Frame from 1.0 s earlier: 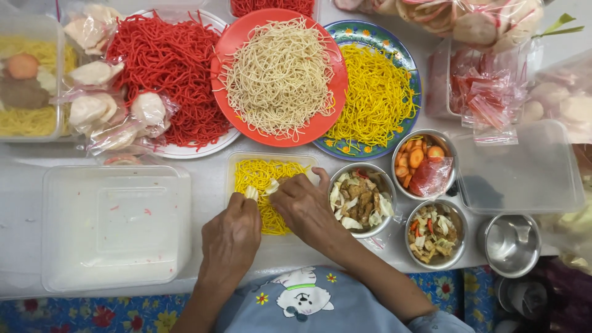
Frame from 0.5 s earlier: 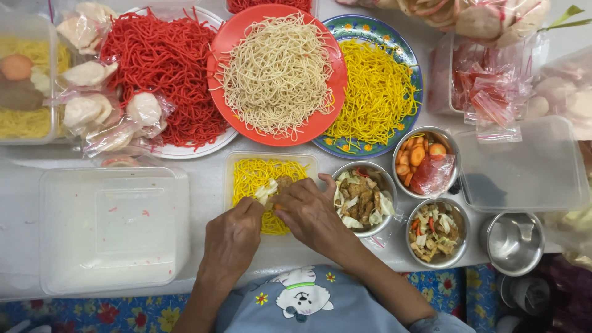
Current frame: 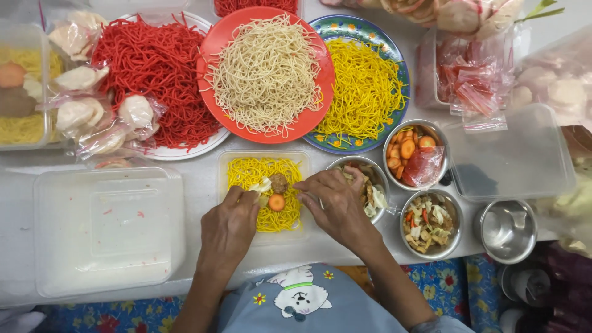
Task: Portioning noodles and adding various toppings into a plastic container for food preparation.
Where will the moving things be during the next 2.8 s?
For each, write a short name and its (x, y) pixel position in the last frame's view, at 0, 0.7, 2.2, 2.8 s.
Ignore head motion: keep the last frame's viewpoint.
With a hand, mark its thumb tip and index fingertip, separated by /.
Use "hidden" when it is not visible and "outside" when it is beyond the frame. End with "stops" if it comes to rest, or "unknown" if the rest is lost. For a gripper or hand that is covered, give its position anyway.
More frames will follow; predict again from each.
left hand: (255, 207)/(256, 199) (289, 212)/(287, 205) (255, 191)/(257, 183) (259, 196)/(260, 184)
right hand: (299, 196)/(298, 188) (366, 208)/(366, 199) (303, 194)/(302, 182) (272, 196)/(269, 183)

